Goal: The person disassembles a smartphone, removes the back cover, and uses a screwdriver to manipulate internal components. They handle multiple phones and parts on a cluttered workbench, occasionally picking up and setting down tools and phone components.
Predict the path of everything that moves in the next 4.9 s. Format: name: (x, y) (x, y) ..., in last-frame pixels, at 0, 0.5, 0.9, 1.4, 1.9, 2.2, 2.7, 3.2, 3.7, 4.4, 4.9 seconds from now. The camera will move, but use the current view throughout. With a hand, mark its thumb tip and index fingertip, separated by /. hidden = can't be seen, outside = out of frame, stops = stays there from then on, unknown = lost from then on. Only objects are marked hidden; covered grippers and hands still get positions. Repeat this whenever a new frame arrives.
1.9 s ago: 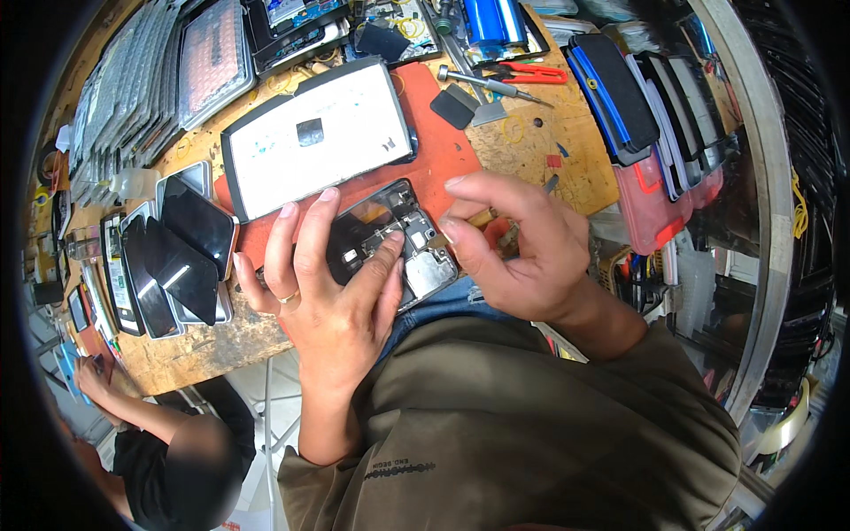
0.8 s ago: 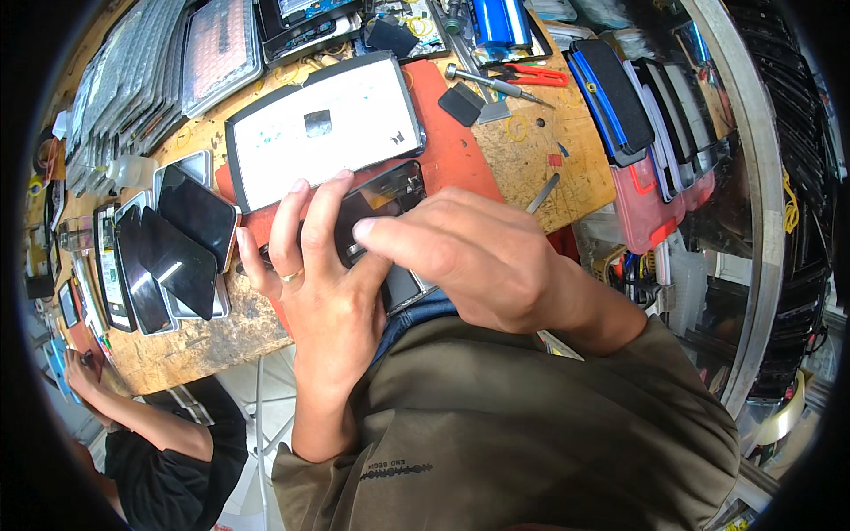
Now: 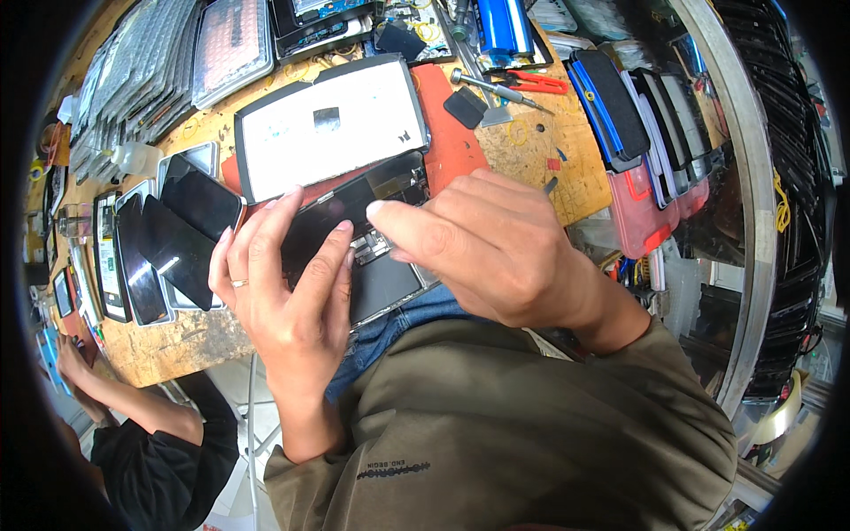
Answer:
brass-colored screwdriver: hidden (429, 245) (426, 253) (422, 256) (419, 258) (420, 257) (423, 254) (434, 199) (432, 199) hidden hidden
left hand: (343, 259)/(343, 229) (371, 266)/(368, 245) (370, 271)/(366, 247) (372, 272)/(365, 250) (372, 273)/(366, 252) (377, 272)/(370, 256) (391, 283)/(357, 243) unknown
right hand: (415, 253)/(377, 207) (435, 242)/(436, 163) (432, 247)/(436, 174) (424, 250)/(421, 185) (422, 250)/(417, 195) (422, 250)/(417, 195) (427, 243)/(419, 192) (432, 198)/(411, 157) (430, 205)/(410, 162) (427, 208)/(399, 171) (420, 205)/(392, 161)

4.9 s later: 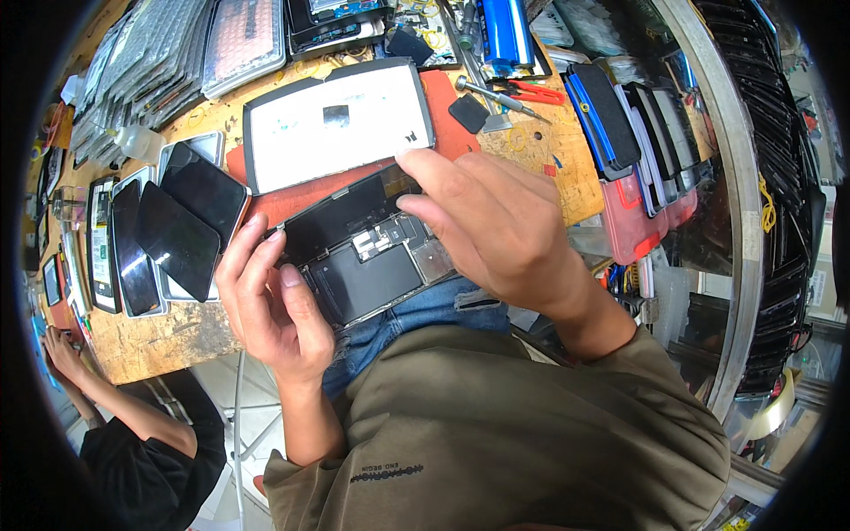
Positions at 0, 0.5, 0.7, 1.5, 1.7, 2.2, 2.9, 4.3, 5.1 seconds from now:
opened black smartphone: (367, 250) (361, 254) (361, 254) (380, 262) (382, 260) (372, 256) (386, 264) (391, 298) (391, 294)
brass-colored screwdriver: hidden hidden hidden (487, 95) (440, 109) (430, 107) (479, 135) hidden hidden
left hand: (282, 267)/(272, 231) (280, 271)/(263, 232) (282, 272)/(269, 235) (293, 287)/(285, 263) (295, 287)/(290, 265) (300, 269)/(280, 238) (323, 298)/(323, 293) (384, 357)/(382, 355) (370, 354)/(373, 353)
right hand: (426, 202)/(405, 155) (405, 215)/(379, 163) (408, 206)/(382, 156) (467, 108)/(451, 83) (427, 122)/(418, 106) (423, 129)/(423, 117) (452, 155)/(447, 147) (397, 236)/(385, 228) (398, 230)/(392, 227)

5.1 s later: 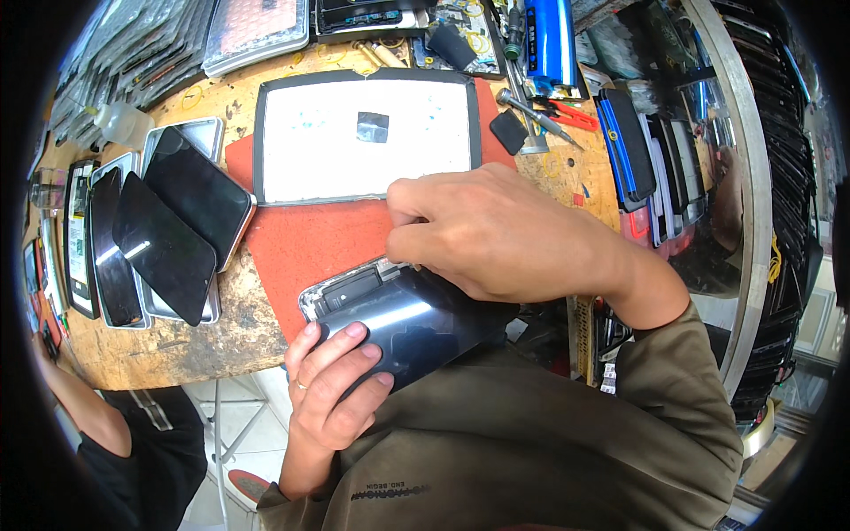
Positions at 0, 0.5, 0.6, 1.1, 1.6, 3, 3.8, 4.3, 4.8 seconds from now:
brass-colored screwdriver: hidden (441, 212) (497, 168) (455, 217) hidden (452, 220) hidden hidden hidden
left hand: (379, 379)/(386, 381) (370, 376)/(379, 377) (370, 375)/(379, 378) (373, 376)/(379, 380) (363, 366)/(370, 371) (368, 368)/(363, 378) (376, 377)/(375, 382) (381, 380)/(380, 381) (380, 383)/(381, 378)
right hand: (425, 254)/(418, 250) (437, 226)/(436, 207) (450, 194)/(453, 170) (422, 233)/(416, 216) (425, 253)/(417, 237) (430, 223)/(417, 196) (419, 258)/(436, 243) (416, 256)/(435, 235) (423, 251)/(439, 230)

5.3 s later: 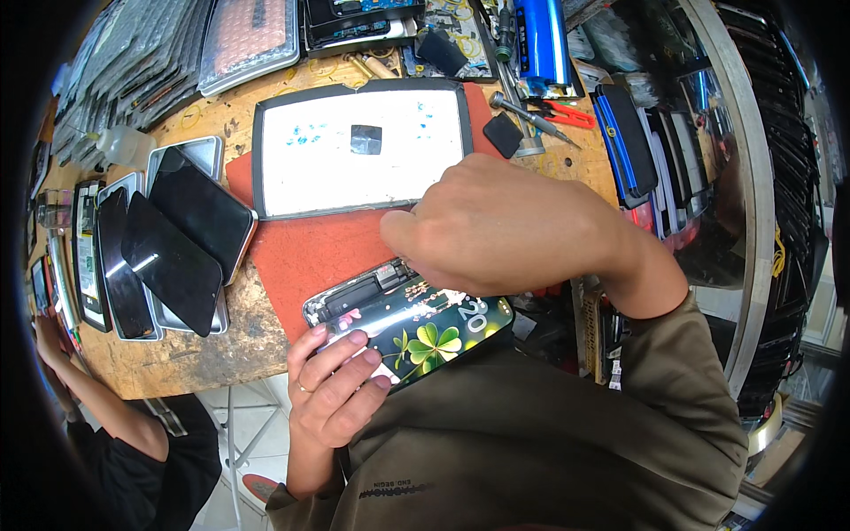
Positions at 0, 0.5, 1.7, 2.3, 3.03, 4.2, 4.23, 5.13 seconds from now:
white screw tray with black border: (363, 147) (363, 147) (363, 147) (363, 147) (363, 147) (359, 136) stops
left hand: (385, 383)/(383, 382) (381, 381)/(379, 383) (380, 380)/(383, 378) (374, 376)/(382, 374) (377, 367)/(388, 365) stops
right hand: (431, 258)/(441, 236) (417, 219)/(431, 202) (417, 251)/(425, 239) (415, 248)/(418, 233) (425, 247)/(423, 238) (405, 212)/(415, 206) (403, 212)/(413, 205) (424, 254)/(433, 252)

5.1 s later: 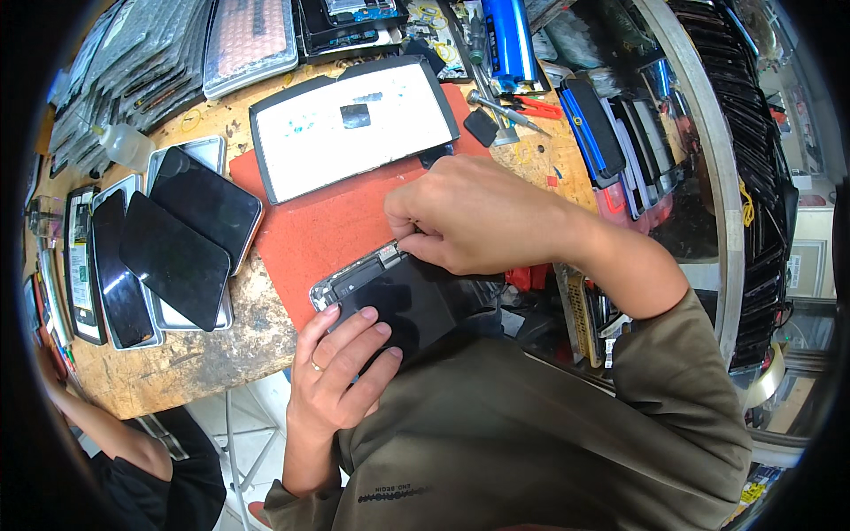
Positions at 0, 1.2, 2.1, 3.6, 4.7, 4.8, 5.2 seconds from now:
brass-colored screwdriver: hidden hidden (460, 78) (432, 243) (429, 253) stops
left hand: (380, 363)/(392, 357) (416, 365)/(388, 324) (393, 351)/(381, 325) (408, 359)/(391, 300) stops
right hand: (419, 238)/(427, 235) (426, 239)/(414, 244) (442, 65)/(445, 46) (428, 241)/(412, 210) (420, 258)/(402, 233) unknown

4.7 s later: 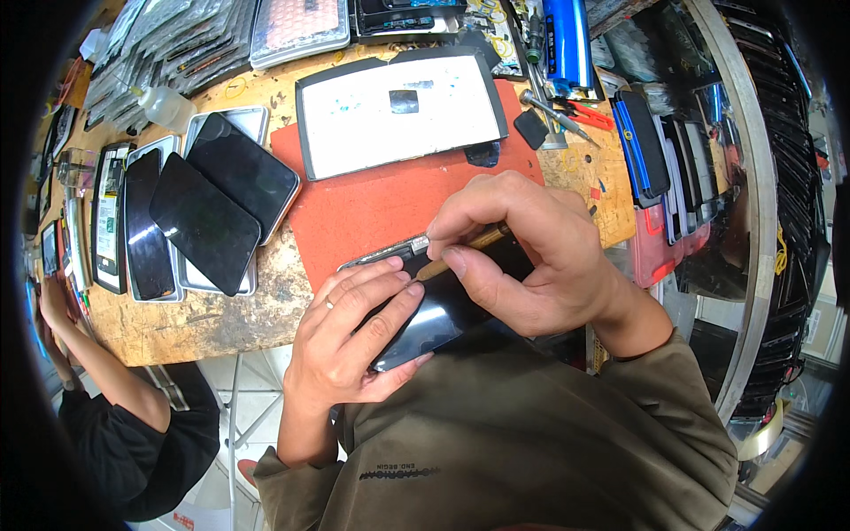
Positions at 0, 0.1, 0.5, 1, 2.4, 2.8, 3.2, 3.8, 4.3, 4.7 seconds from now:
opened black smartphone: (428, 299) (428, 298) (428, 298) (427, 298) (424, 301) (425, 299) (425, 297) (427, 294) (428, 292) (435, 269)
brass-colored screwdriver: (462, 252) (462, 253) (461, 254) (462, 254) hidden hidden hidden hidden (470, 209) (618, 170)
left hand: (422, 349)/(419, 292) (421, 349)/(417, 292) (420, 348)/(419, 290) (419, 349)/(415, 290) (416, 355)/(416, 298) (417, 355)/(417, 297) (417, 353)/(416, 298) (413, 352)/(415, 297) (411, 349)/(413, 296) (381, 275)/(361, 264)

